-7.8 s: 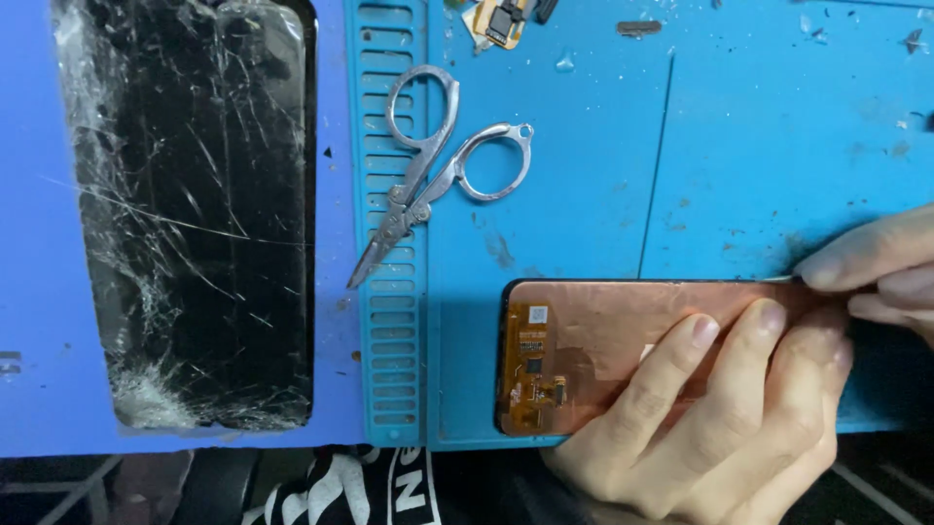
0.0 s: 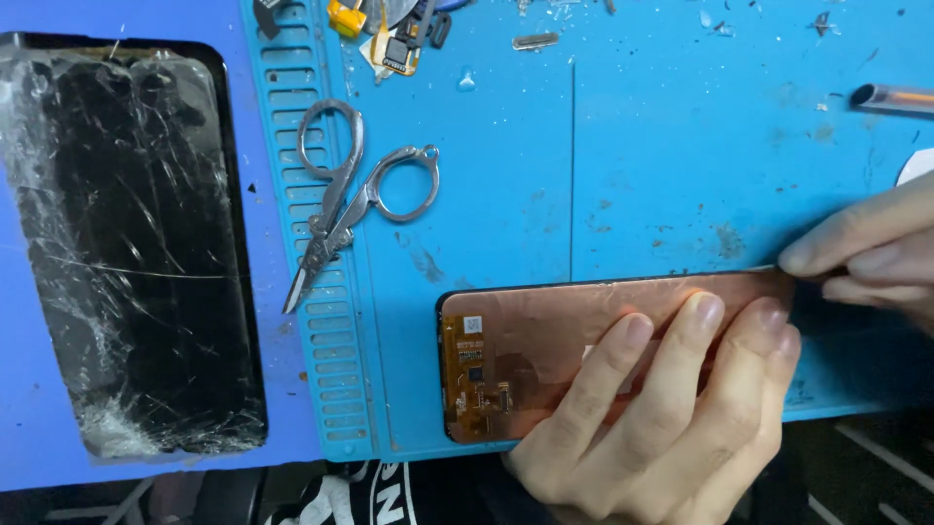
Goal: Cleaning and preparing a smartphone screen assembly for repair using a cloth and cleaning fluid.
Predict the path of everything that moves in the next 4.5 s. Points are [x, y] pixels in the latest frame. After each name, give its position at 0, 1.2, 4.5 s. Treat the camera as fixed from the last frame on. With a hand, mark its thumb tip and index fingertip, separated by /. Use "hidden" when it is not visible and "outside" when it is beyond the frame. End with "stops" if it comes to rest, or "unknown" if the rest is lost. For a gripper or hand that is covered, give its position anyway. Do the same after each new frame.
left hand: [763, 373]/[782, 322] [755, 350]/[779, 339] [779, 383]/[819, 342]
right hand: [607, 357]/[665, 298] [618, 337]/[661, 293] [822, 275]/[858, 268]

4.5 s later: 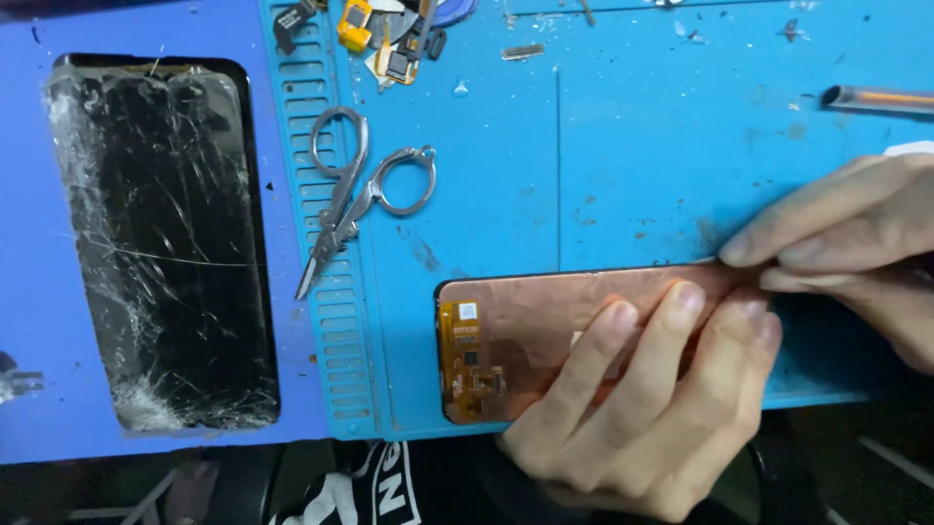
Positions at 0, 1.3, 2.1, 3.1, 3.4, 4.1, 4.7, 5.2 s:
copper-backed phone screen assembly: [598, 343] [621, 389] [610, 156] [673, 284] [585, 294] [663, 289] [666, 339] [713, 319]
left hand: [727, 354]/[756, 316] [736, 476]/[814, 432] [713, 201]/[683, 95] [777, 375]/[761, 275] [598, 293]/[593, 254] [736, 368]/[717, 226] [713, 355]/[673, 181] [751, 327]/[723, 168]
right hand: [781, 272]/[805, 261] [857, 320]/[910, 204] [741, 277]/[716, 244] [784, 244]/[716, 242] [752, 276]/[698, 289] [815, 260]/[767, 242] outside outside

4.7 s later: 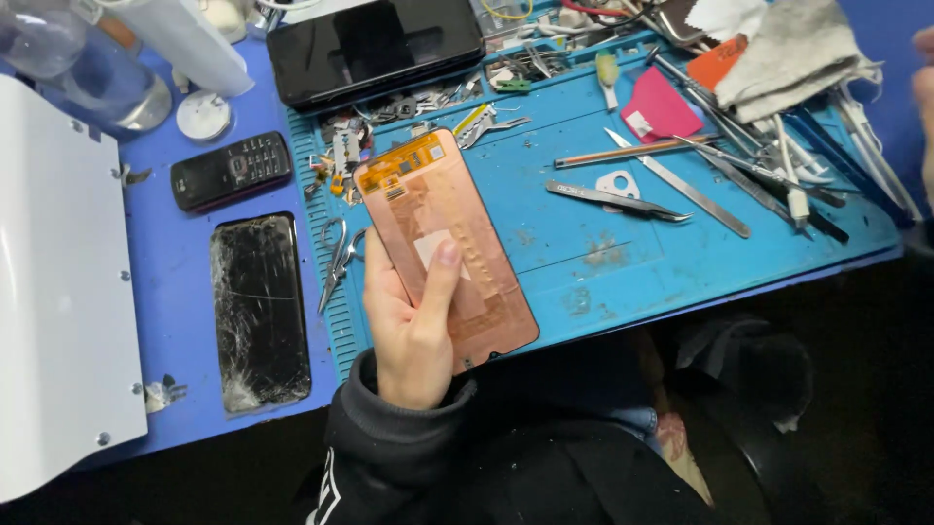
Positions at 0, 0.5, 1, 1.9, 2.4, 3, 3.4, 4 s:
copper-backed phone screen assembly: [445, 251] [460, 240] [444, 235] [431, 243] [466, 252] [399, 242] [389, 241] [334, 239]
stained off-white cleaning cloth: [795, 61] [817, 24] [705, 133] [498, 334] [511, 305] [497, 359] [490, 374] [527, 392]
left hand: [452, 245]/[427, 196] [460, 232]/[440, 189] [452, 234]/[426, 187] [443, 249]/[419, 215] [489, 259]/[451, 193] [417, 229]/[402, 205] [421, 232]/[408, 210] [329, 216]/[331, 217]
right hand: [892, 84]/[893, 55] [819, 6]/outside unknown

